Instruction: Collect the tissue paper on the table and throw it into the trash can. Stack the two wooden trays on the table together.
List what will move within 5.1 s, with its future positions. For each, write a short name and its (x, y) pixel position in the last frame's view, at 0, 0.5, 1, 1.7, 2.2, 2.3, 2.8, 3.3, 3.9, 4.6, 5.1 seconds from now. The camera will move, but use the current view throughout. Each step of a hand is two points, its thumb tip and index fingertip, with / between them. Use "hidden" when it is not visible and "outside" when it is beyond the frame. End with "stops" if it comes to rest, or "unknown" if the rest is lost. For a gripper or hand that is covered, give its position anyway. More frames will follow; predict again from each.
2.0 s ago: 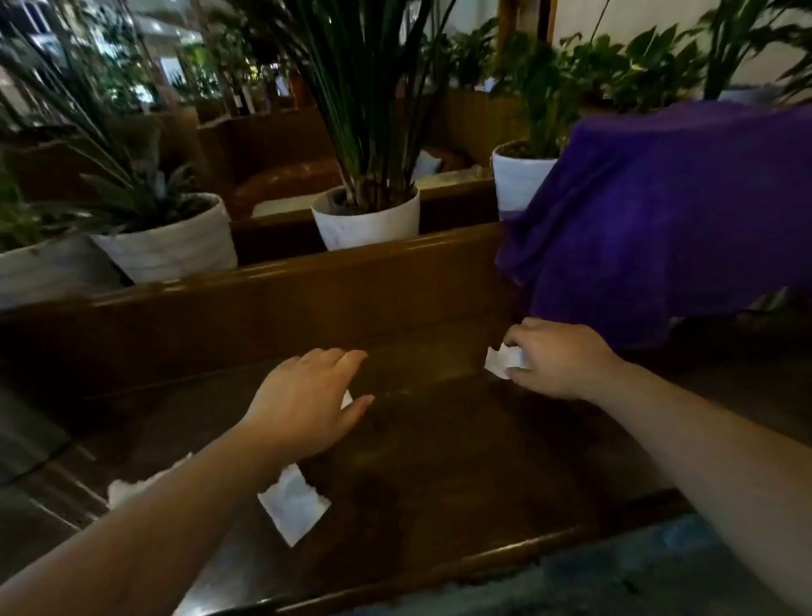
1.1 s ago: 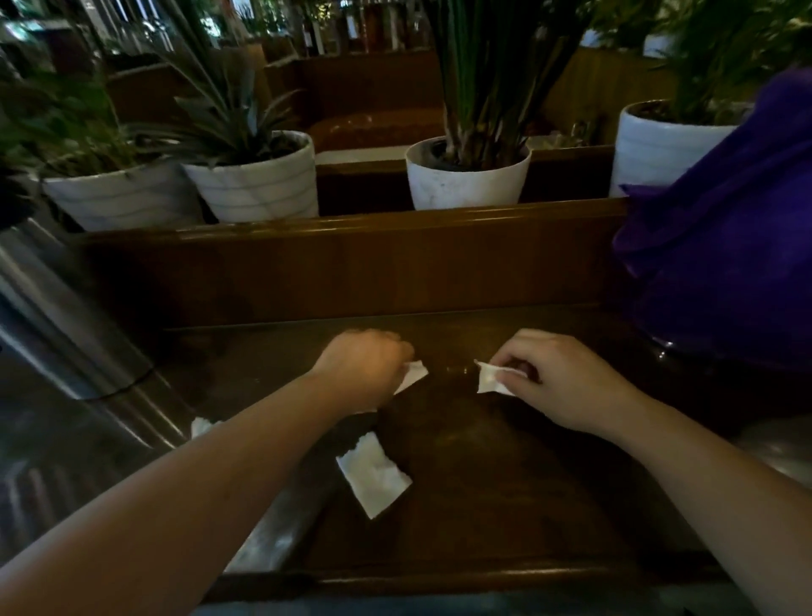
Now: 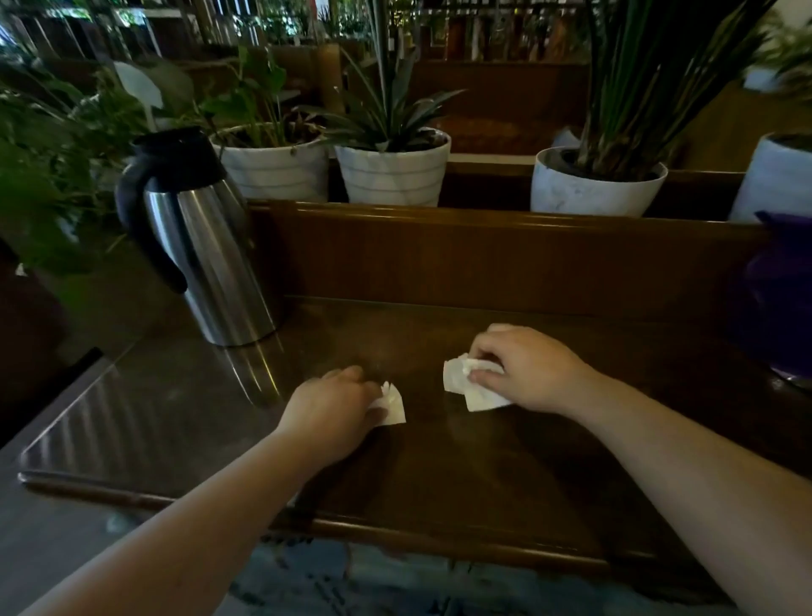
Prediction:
white tissue piece: (483, 386) (469, 405) outside outside outside outside hidden hidden hidden hidden hidden
white tissue piece: (388, 405) (382, 405) (664, 576) outside outside outside hidden hidden hidden hidden hidden
left hand: (387, 407)/(386, 390) (387, 396)/(388, 386) (652, 553)/(645, 533) outside outside outside outside outside unknown
right hand: (464, 371)/(464, 364) (456, 397)/(459, 388) (704, 599)/outside outside outside outside outside outside unknown

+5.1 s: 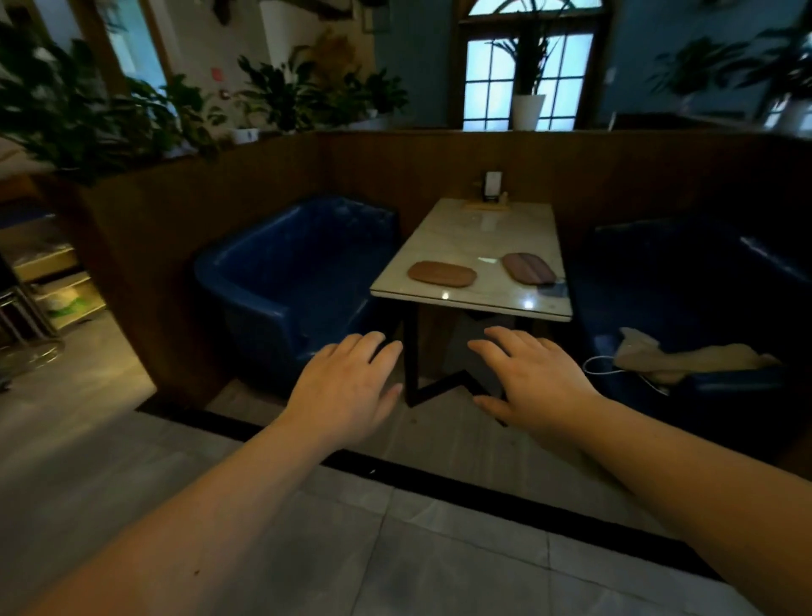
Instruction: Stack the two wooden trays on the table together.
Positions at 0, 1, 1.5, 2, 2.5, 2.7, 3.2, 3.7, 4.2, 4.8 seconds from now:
wooden tray with dark stripe: (528, 268) (528, 268) (528, 268) (528, 268) (528, 268) (528, 268) (528, 273) (525, 269) (484, 252) (446, 262)
left hand: (402, 383)/(398, 336) (432, 255)/(431, 244) (462, 236)/(464, 223) (485, 232)/(488, 222) (503, 238)/(497, 237) (507, 247)/(499, 249) (513, 255)/(508, 257) (501, 250)/(498, 250) (457, 238)/(455, 237) (415, 255)/(412, 255)
right hand: (474, 396)/(469, 336) (473, 279)/(483, 258) (499, 250)/(503, 233) (524, 247)/(535, 233) (548, 264)/(559, 269) (551, 273)/(556, 278) (550, 281)/(555, 278) (554, 273)/(558, 274) (515, 255)/(516, 253) (475, 254)/(477, 255)

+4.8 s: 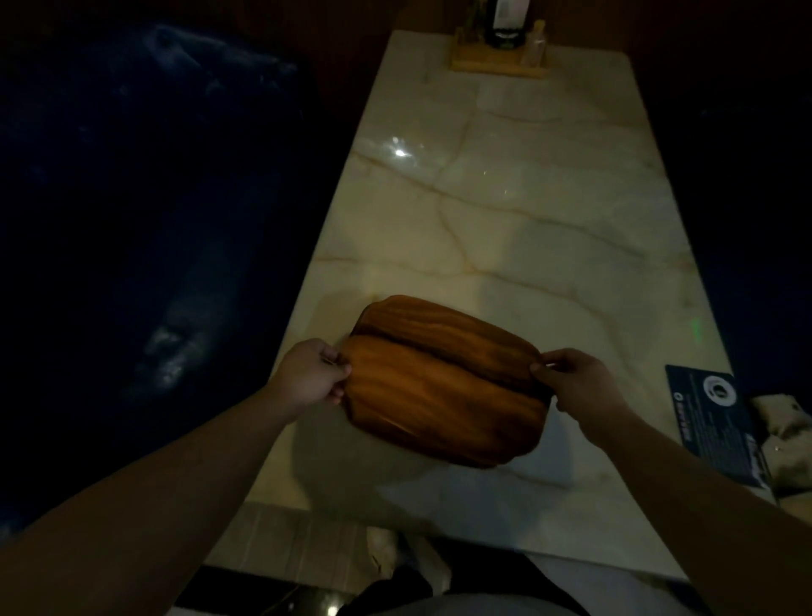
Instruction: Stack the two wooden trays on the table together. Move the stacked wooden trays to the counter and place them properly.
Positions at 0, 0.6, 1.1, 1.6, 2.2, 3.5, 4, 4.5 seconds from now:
wooden tray with dark stripe: (444, 380) (439, 390) (435, 393) (433, 393) (441, 387) outside hidden hidden
left hand: (350, 367)/(341, 363) (348, 383)/(348, 385) (336, 395)/(336, 396) (352, 360)/(346, 357) (366, 355)/(357, 343) unknown
right hand: (532, 365)/(535, 365) (521, 373)/(519, 365) (522, 380)/(518, 372) (528, 378)/(535, 379) (525, 399)/(531, 419) outside unknown

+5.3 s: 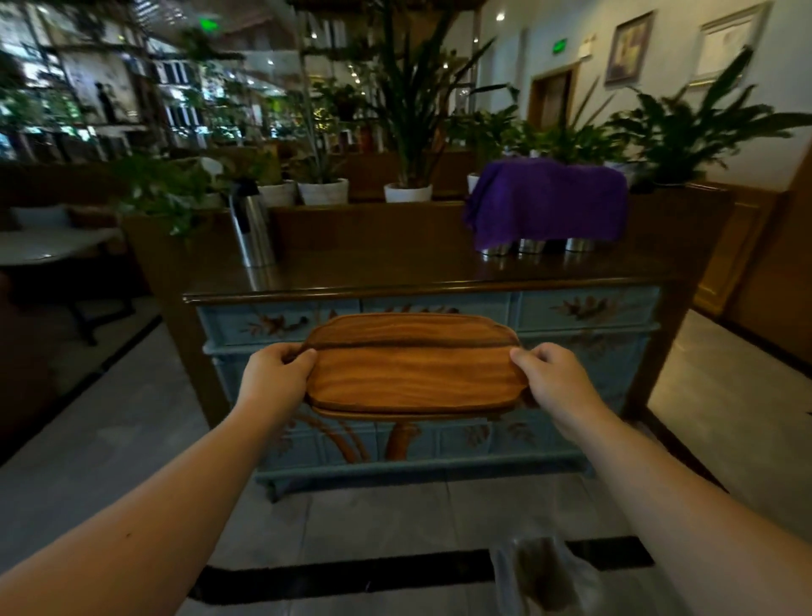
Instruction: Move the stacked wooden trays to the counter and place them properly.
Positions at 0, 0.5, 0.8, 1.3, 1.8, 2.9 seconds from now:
wooden tray with dark stripe: (414, 363) (339, 278) (341, 264) (350, 250) (352, 252) (354, 256)
plain wooden tray: (414, 415) (335, 311) (338, 292) (350, 271) (352, 270) hidden
left hand: (312, 345)/(318, 347) (271, 267)/(277, 271) (284, 255)/(289, 261) (306, 247)/(309, 252) (314, 251)/(317, 254) (321, 251)/(320, 254)
right hand: (512, 344)/(516, 369) (401, 267)/(409, 284) (395, 254)/(401, 269) (391, 241)/(392, 251) (388, 243)/(390, 249) (386, 250)/(394, 253)

